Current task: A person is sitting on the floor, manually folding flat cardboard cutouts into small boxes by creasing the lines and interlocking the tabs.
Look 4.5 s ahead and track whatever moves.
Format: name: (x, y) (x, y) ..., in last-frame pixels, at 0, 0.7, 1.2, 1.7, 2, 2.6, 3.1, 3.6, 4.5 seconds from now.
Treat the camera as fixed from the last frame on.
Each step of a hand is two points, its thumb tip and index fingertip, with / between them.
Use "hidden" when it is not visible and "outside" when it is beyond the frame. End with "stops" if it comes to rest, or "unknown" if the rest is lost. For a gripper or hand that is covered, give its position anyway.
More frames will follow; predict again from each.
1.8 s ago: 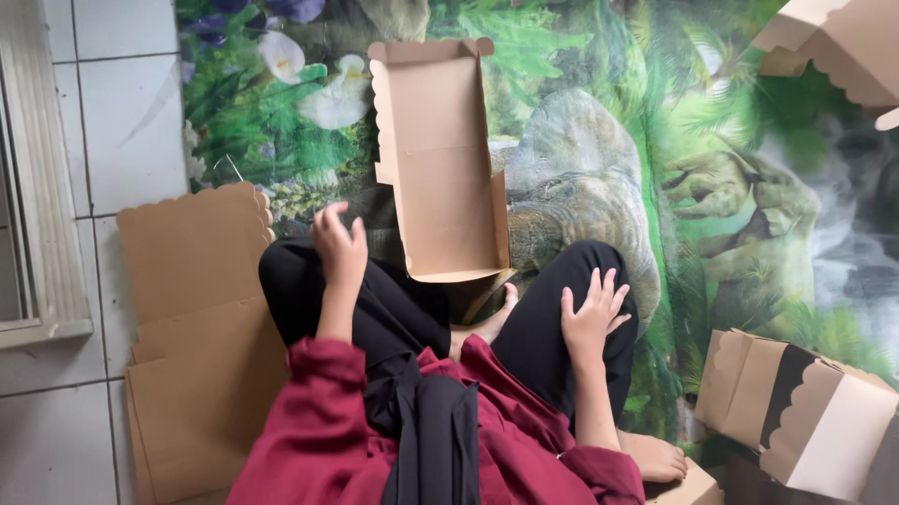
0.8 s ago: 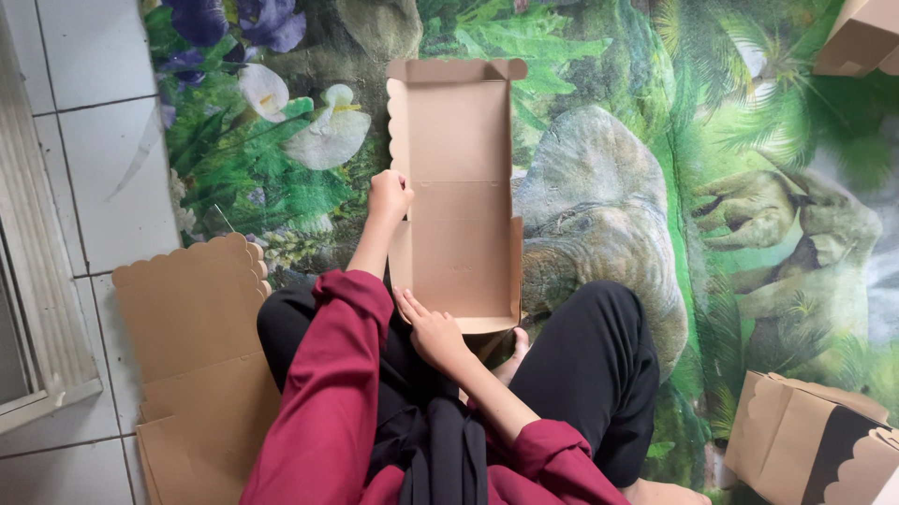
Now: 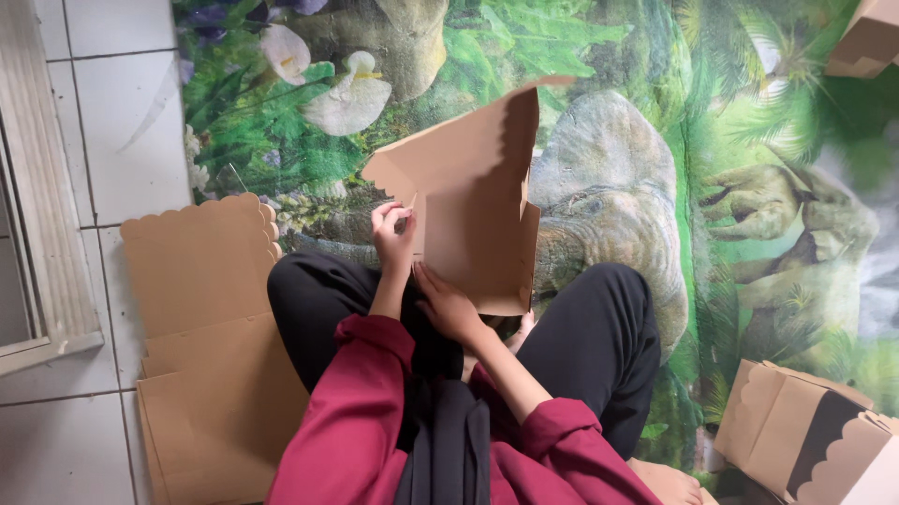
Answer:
brown scalloped cardboard box: (472, 201) (473, 187) (485, 203) (488, 207) (486, 207) (487, 205) (490, 211) (484, 222) (493, 218)
left hand: (412, 215)/(409, 214) (411, 212)/(398, 204) (415, 209)/(410, 203) (422, 213)/(420, 210) (426, 215)/(422, 213) (423, 218)/(421, 215) (426, 225)/(422, 222) (423, 226)/(418, 222) (435, 248)/(422, 226)
right hand: (416, 303)/(413, 265) (433, 207)/(435, 205) (426, 219)/(429, 214) (430, 226)/(435, 224) (425, 225)/(427, 223) (424, 227)/(426, 221) (433, 221)/(441, 209) (432, 229)/(441, 219) (444, 220)/(446, 214)

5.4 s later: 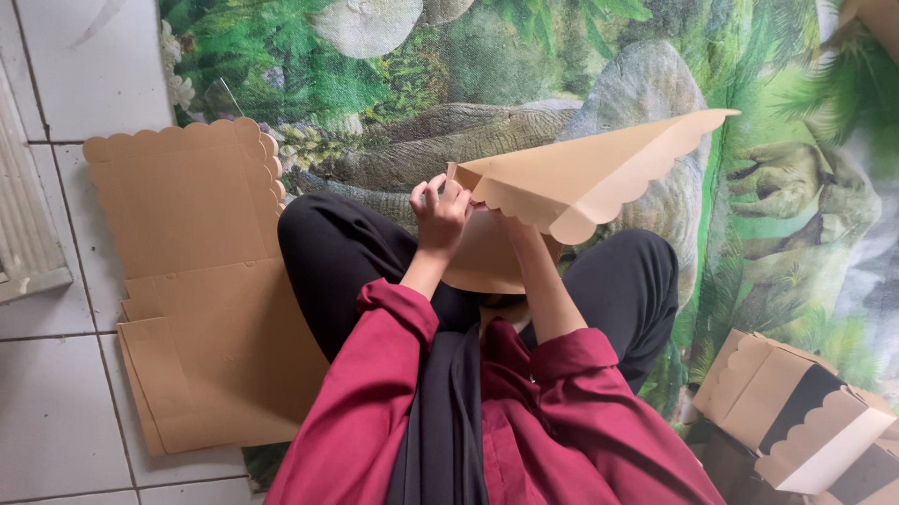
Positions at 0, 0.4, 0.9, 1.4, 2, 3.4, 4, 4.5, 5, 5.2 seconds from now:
brown scalloped cardboard box: (531, 194) (538, 186) (537, 185) (533, 182) (536, 183) (527, 183) (530, 180) (530, 179) (531, 174) (530, 171)
left hand: (466, 190)/(463, 202) (459, 189)/(460, 200) (459, 187)/(460, 195) (458, 187)/(457, 189) (456, 189)/(456, 193) (453, 169)/(453, 174) (460, 173)/(455, 177) (454, 176)/(449, 177) stops
right hand: (486, 186)/(490, 194) (471, 187)/(477, 185) (476, 181)/(474, 170) (469, 181)/(467, 182) (466, 187)/(465, 179) (460, 179)/(463, 178) (462, 181)/(474, 171) (460, 180)/(469, 173) (463, 173)/(463, 168) (459, 174)/(461, 169)

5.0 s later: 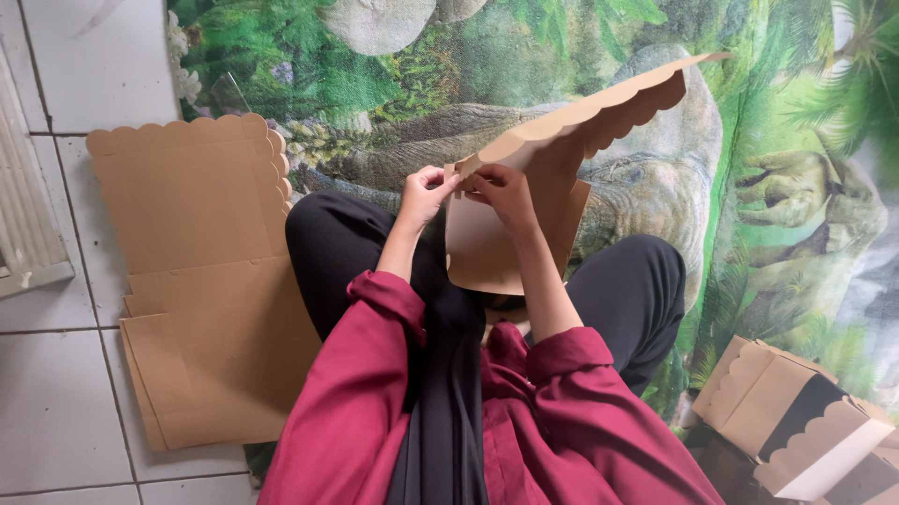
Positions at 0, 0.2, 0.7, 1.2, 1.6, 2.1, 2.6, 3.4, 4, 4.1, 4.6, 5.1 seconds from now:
brown scalloped cardboard box: (539, 180) (538, 176) (532, 169) (526, 161) (523, 160) (520, 158) (515, 161) (516, 162) (509, 162) (512, 161) (518, 168) (503, 166)
left hand: (461, 179)/(456, 179) (456, 178)/(453, 179) (457, 175)/(451, 179) (453, 176)/(437, 181) (450, 191)/(432, 177) (452, 188)/(435, 185) (445, 188)/(432, 187) (440, 181)/(432, 186) (443, 175)/(432, 189) (436, 183)/(429, 195) (453, 187)/(440, 185) (435, 181)/(427, 184)
right hand: (471, 177)/(471, 172) (466, 178)/(469, 172) (461, 180)/(464, 176) (451, 175)/(450, 175) (456, 181)/(457, 181) (452, 174)/(451, 177) (453, 176)/(455, 179) (453, 181)/(453, 182) (458, 179)/(457, 181) (459, 180)/(457, 180) (454, 179)/(453, 181) (536, 210)/(526, 209)

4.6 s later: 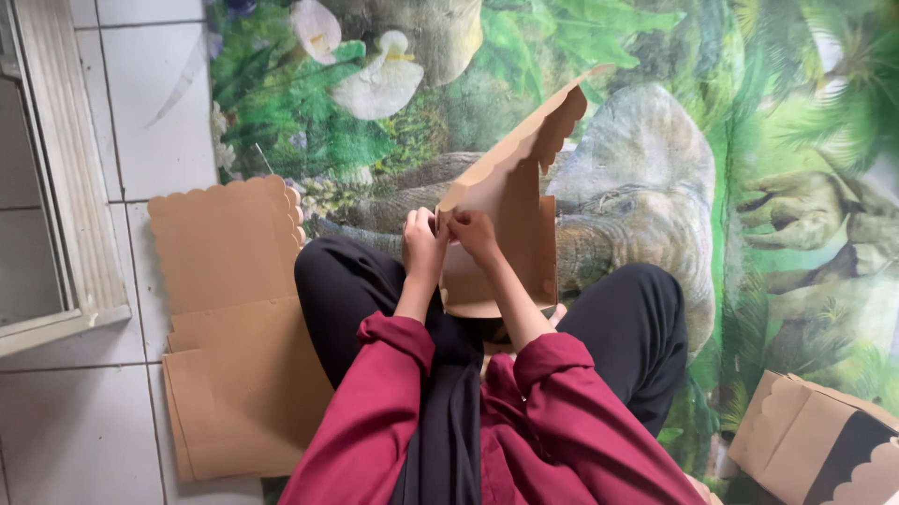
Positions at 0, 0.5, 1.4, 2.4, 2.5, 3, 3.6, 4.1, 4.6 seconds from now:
brown scalloped cardboard box: (506, 205) (488, 203) (489, 196) (500, 203) (505, 204) (499, 208) (503, 201) (504, 206) (490, 205)
left hand: (444, 225)/(432, 224) (433, 222)/(426, 224) (435, 209)/(427, 216) (463, 240)/(436, 227) (465, 257)/(435, 233) (486, 310)/(488, 292) (484, 295)/(480, 286) (484, 293)/(481, 288) (531, 230)/(518, 222)
right hand: (449, 218)/(449, 221) (515, 241)/(508, 240) (549, 267)/(553, 260) (546, 280)/(555, 269) (538, 276)/(558, 260) (544, 203)/(555, 191) (555, 199)/(554, 195) (541, 211)/(551, 204) (544, 217)/(546, 213)

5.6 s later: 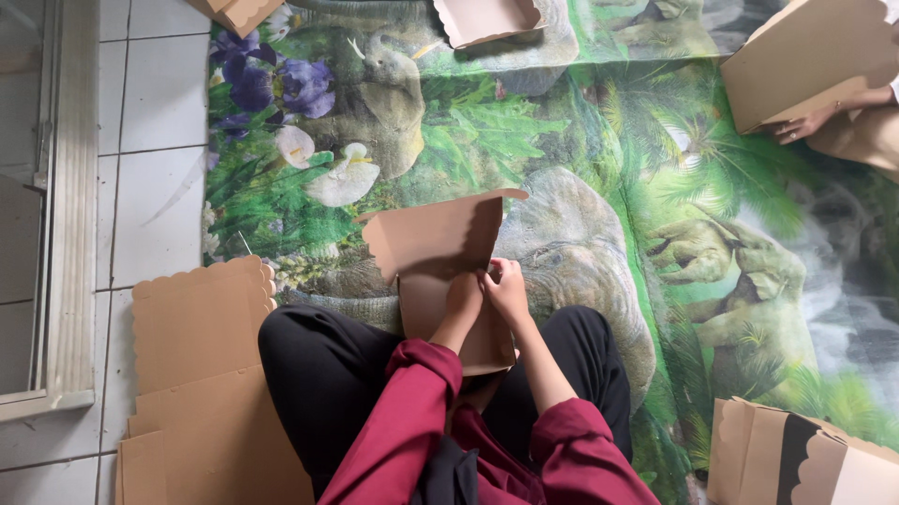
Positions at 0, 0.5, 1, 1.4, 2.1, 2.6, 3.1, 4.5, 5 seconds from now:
right hand: (481, 271)/(492, 260) (491, 267)/(496, 269) (492, 277)/(493, 277) (492, 273)/(489, 276) (489, 279)/(495, 267) (494, 284)/(496, 277) (500, 277)/(502, 276) (489, 280)/(493, 283) (485, 282)/(493, 286)

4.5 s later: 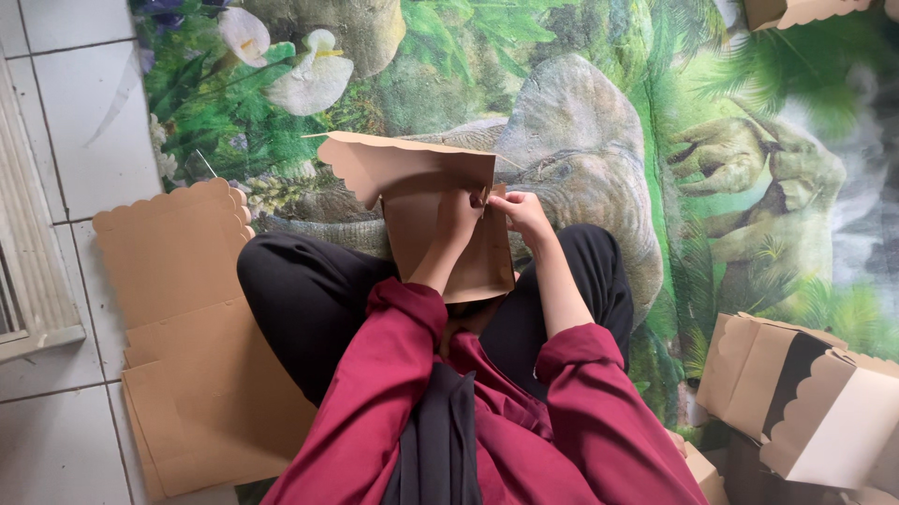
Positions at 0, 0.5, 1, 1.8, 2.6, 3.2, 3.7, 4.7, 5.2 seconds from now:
right hand: (487, 200)/(492, 202) (482, 202)/(492, 205) (482, 200)/(490, 205) (476, 198)/(482, 201) (476, 197)/(481, 199) (478, 197)/(483, 196) (477, 193)/(491, 188) stops

